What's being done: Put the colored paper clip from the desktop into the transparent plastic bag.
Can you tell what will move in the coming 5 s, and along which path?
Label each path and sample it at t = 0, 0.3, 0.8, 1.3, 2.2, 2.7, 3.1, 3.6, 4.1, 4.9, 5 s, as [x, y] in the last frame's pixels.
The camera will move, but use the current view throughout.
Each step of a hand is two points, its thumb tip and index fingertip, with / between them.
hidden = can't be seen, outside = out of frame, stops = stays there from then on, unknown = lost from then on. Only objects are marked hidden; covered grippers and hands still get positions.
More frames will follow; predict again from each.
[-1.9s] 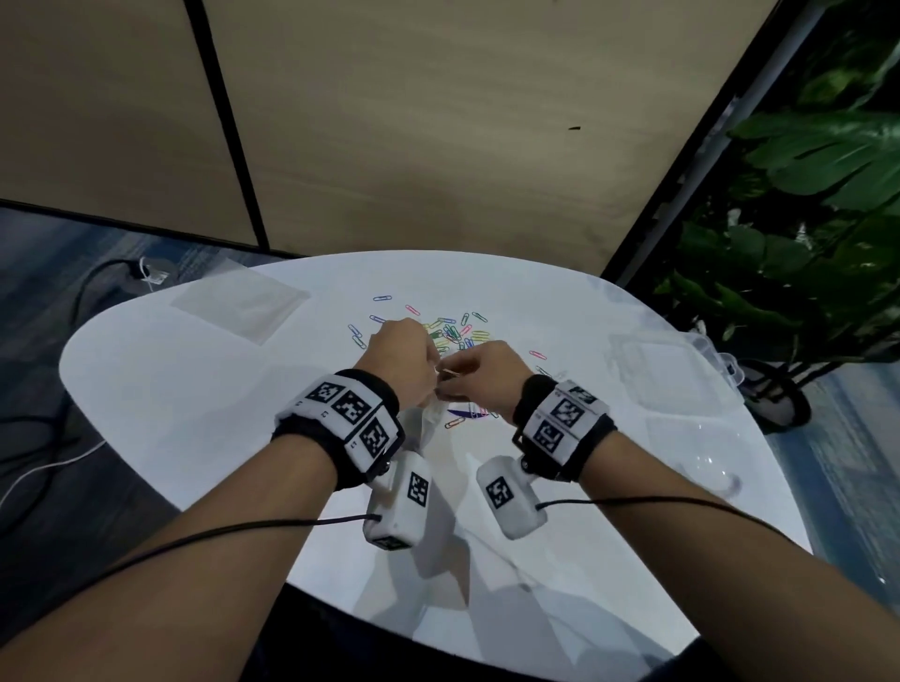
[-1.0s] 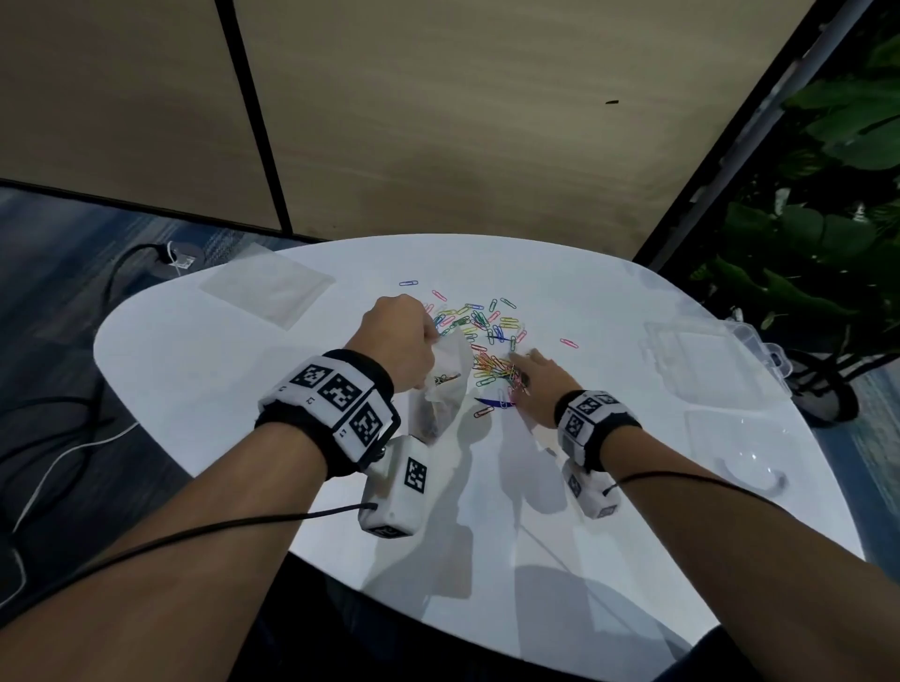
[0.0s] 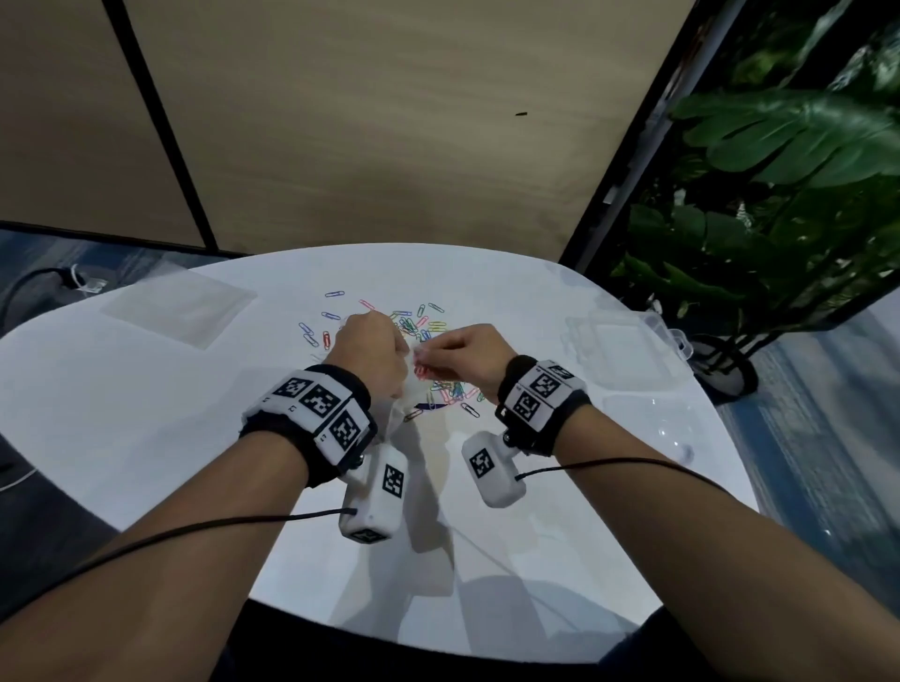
transparent plastic bag with clips: [399, 401] [406, 405] [384, 391] [367, 390] [402, 390] [345, 386] [340, 385] [356, 389] [361, 390] [315, 377] [316, 375]
colored paper clips: [425, 352] [439, 353] [439, 353] [439, 353] [439, 353] [405, 349] [390, 339] [402, 336] [393, 322] [379, 346] [377, 342]
left hand: [392, 357]/[405, 355] [402, 356]/[417, 354] [362, 352]/[378, 346] [341, 345]/[361, 347] [383, 351]/[401, 352] [320, 338]/[338, 342] [312, 335]/[330, 340] [343, 346]/[361, 347] [350, 336]/[370, 339] [284, 330]/[305, 333] [291, 329]/[310, 331]
right hand: [420, 359]/[418, 355] [440, 363]/[434, 360] [455, 413]/[468, 359] [449, 388]/[439, 389] [451, 355]/[435, 350] [423, 382]/[441, 356] [424, 365]/[416, 368] [424, 327]/[420, 326] [398, 337]/[377, 340] [389, 327]/[397, 307] [395, 335]/[392, 322]

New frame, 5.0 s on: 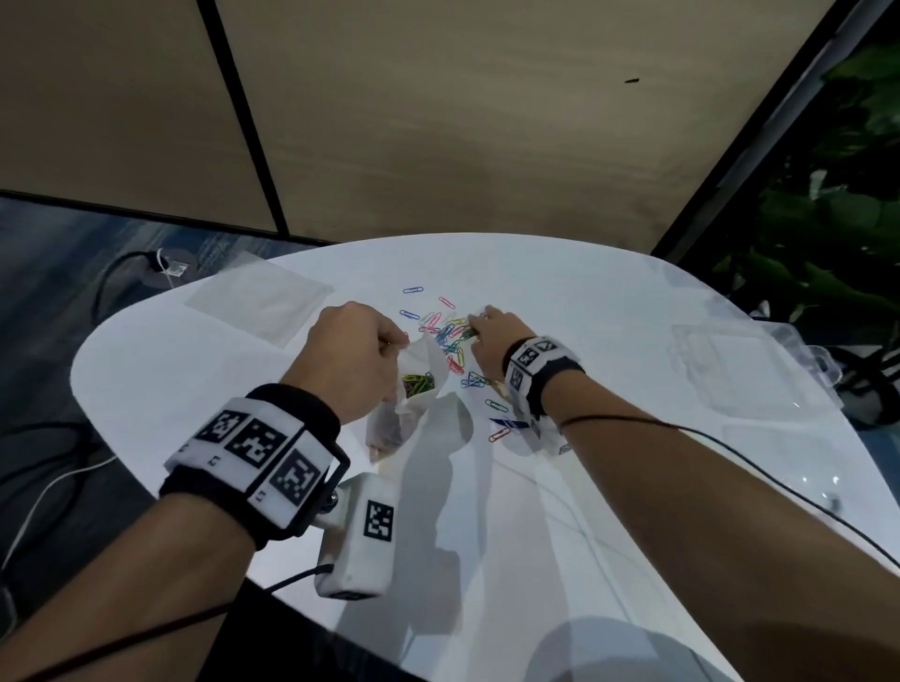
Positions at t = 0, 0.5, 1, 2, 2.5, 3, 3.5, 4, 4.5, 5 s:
transparent plastic bag with clips: [406, 394] [426, 399] [427, 424] [315, 396] [352, 393] [390, 413] [346, 382] [349, 385] [404, 383] [414, 400]
colored paper clips: [457, 346] [494, 372] [460, 342] [487, 339] [476, 380] [516, 354] [516, 354] [473, 354] [496, 385] [491, 410]
left hand: [381, 341]/[400, 342] [409, 354]/[429, 357] [428, 362]/[451, 365] [276, 345]/[302, 347] [322, 346]/[352, 351] [384, 351]/[402, 354] [306, 352]/[330, 341] [314, 356]/[339, 341] [382, 364]/[395, 351] [404, 349]/[420, 346]
right hand: [479, 340]/[473, 324] [505, 336]/[507, 332] [466, 388]/[449, 378] [391, 359]/[378, 330] [477, 360]/[467, 363] [409, 373]/[408, 360] [421, 310]/[411, 312] [483, 403]/[452, 372] [493, 348]/[493, 345] [435, 371]/[415, 370]

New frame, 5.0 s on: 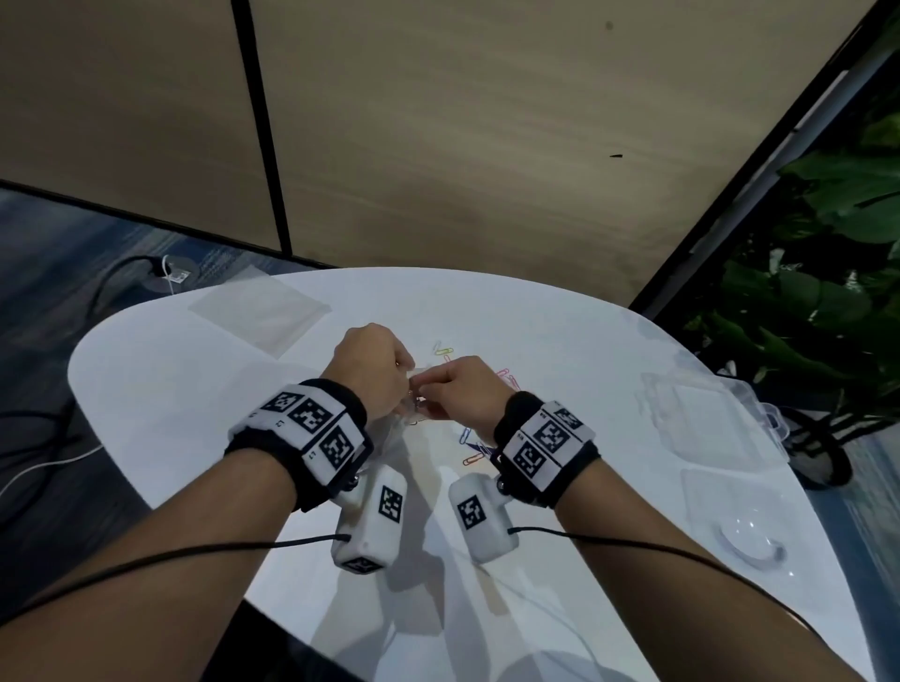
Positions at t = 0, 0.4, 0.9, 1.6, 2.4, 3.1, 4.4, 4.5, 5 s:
transparent plastic bag with clips: [399, 415] [353, 397] [323, 393] [355, 400] [380, 404] [370, 401] [426, 416] [421, 414] [404, 410]
colored paper clips: [475, 442] [475, 442] [470, 436] [464, 430] [474, 430] [502, 421] [505, 441] [505, 441] [471, 458]
left hand: [395, 367]/[410, 366] [317, 351]/[338, 352] [287, 345]/[311, 351] [330, 361]/[356, 362] [352, 356]/[375, 362] [339, 373]/[362, 362] [412, 366]/[431, 372] [403, 365]/[421, 369] [381, 363]/[401, 364]
right hand: [421, 390]/[403, 387] [488, 373]/[509, 364] [397, 391]/[393, 363] [483, 429]/[473, 436] [474, 352]/[456, 348] [466, 467]/[451, 422] [533, 394]/[514, 392] [541, 419]/[541, 408] [479, 437]/[473, 406]

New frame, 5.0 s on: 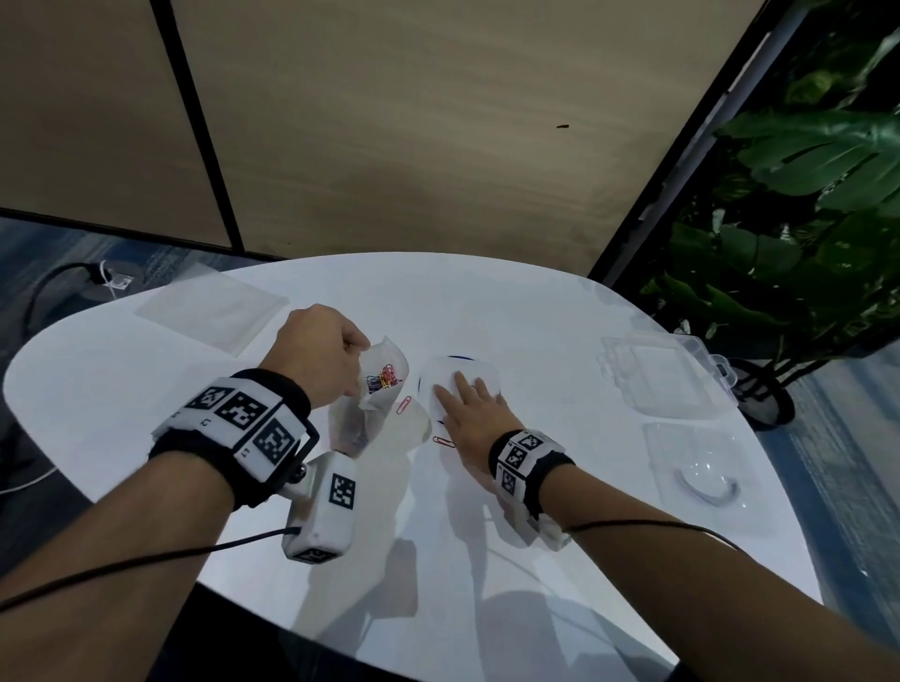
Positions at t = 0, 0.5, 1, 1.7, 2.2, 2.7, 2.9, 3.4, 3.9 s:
transparent plastic bag with clips: [370, 394] [376, 396] [390, 398] [346, 397] [337, 398] [345, 401] [352, 401] [364, 406] [347, 414]
colored paper clips: [444, 436] [455, 444] [457, 441] [457, 441] [357, 382] [361, 388] [365, 389] [370, 394] hidden
left hand: [342, 349]/[363, 349] [351, 363]/[372, 354] [373, 357]/[392, 359] [312, 370]/[329, 355] [308, 364]/[328, 355] [321, 358]/[346, 357] [332, 358]/[354, 361] [346, 363]/[367, 367] [336, 365]/[357, 366]
right hand: [450, 415]/[442, 386] [487, 459]/[473, 447] [466, 369]/[465, 367] [453, 406]/[467, 383] [453, 481]/[440, 430] [503, 492]/[463, 436] [500, 485]/[474, 449] [482, 433]/[481, 430] [372, 384]/[361, 374]

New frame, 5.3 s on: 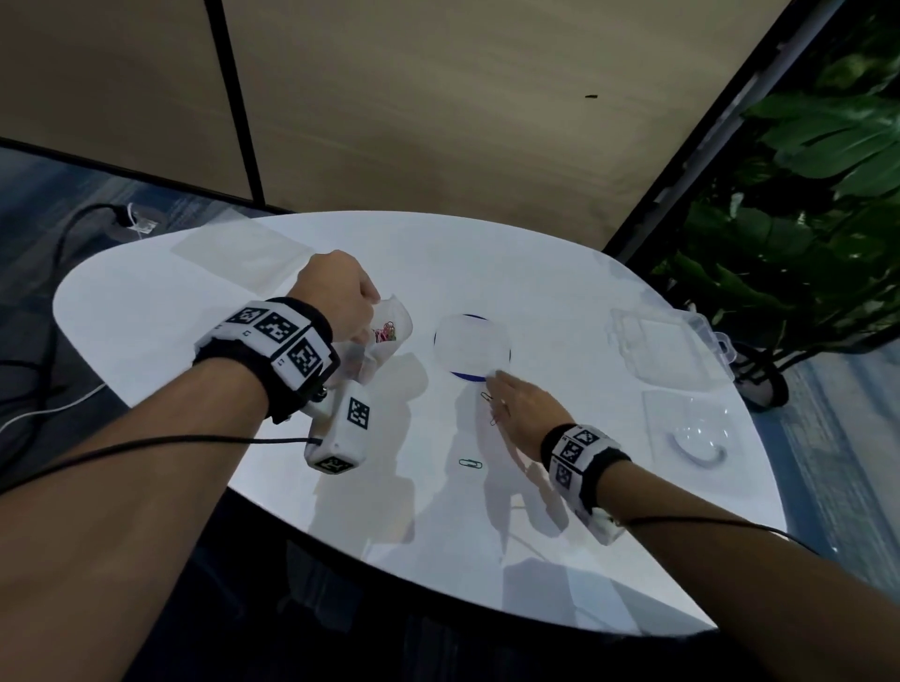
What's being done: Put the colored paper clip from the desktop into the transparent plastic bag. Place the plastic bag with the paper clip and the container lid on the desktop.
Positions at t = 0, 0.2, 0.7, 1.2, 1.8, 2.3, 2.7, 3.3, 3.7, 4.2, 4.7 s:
transparent plastic bag with clips: [380, 337] [385, 338] [384, 342] [392, 343] [402, 368] [405, 354] [410, 358] [405, 362] [421, 391] [416, 393] [407, 379]
colored paper clips: [384, 333] [388, 335] [389, 338] [393, 342] [410, 360] [407, 352] [412, 356] [406, 358] [417, 409] [413, 409] [402, 398]
left hand: [353, 309]/[374, 304] [358, 308]/[380, 306] [358, 314]/[381, 312] [367, 315]/[388, 312] [398, 320]/[414, 329] [387, 315]/[404, 323] [396, 320]/[413, 331] [394, 310]/[412, 325] [400, 348]/[409, 340] [399, 344]/[374, 311] [360, 323]/[358, 317]
right hand: [497, 402]/[489, 384] [483, 449]/[474, 413] [503, 488]/[490, 484] [494, 455]/[488, 444] [421, 355]/[426, 342] [476, 462]/[469, 460] [479, 444]/[476, 447] [412, 374]/[421, 378] [422, 339]/[421, 348] [402, 336]/[406, 338] [477, 344]/[478, 346]

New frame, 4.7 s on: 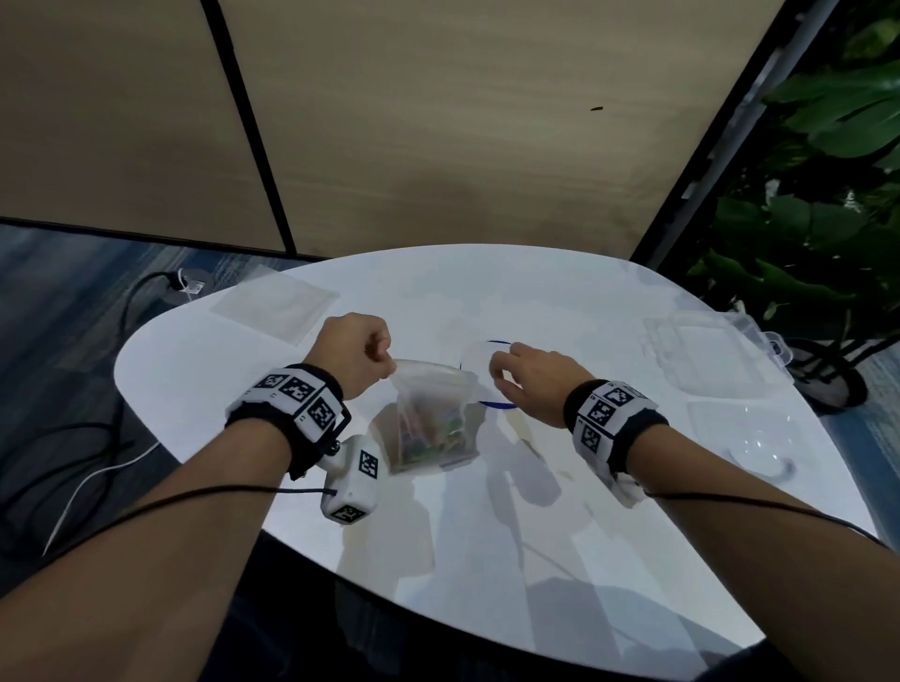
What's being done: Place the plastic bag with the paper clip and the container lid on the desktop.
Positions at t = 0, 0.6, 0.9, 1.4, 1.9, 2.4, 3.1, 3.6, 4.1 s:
transparent plastic bag with clips: [430, 416] [439, 394] stops
colored paper clips: [429, 435] [435, 410] stops
empty flat plastic bag: [274, 304] [289, 294] [356, 295] [621, 360] [625, 407] hidden hidden hidden hidden
clear plastic container: [713, 354] [712, 351] [667, 361] [602, 412] stops
clear container lid with handle: [750, 443] [750, 443] [750, 443] [750, 443] [765, 461] [734, 319] [602, 391] [610, 402] [613, 409]
left hand: [381, 364]/[377, 360] [322, 333]/[324, 325] [338, 314]/[349, 297] [559, 360]/[590, 348] [576, 399]/[598, 382] [536, 354]/[544, 314] [546, 401]/[520, 375] [551, 415]/[528, 392] [544, 409]/[533, 387]
right hand: [499, 373]/[502, 374] [668, 389]/[672, 369] [634, 390]/[632, 376] [696, 413]/[679, 409] [731, 480]/[824, 464] [762, 349]/[769, 338] [632, 407]/[648, 391] [649, 429]/[652, 412] [630, 428]/[642, 426]

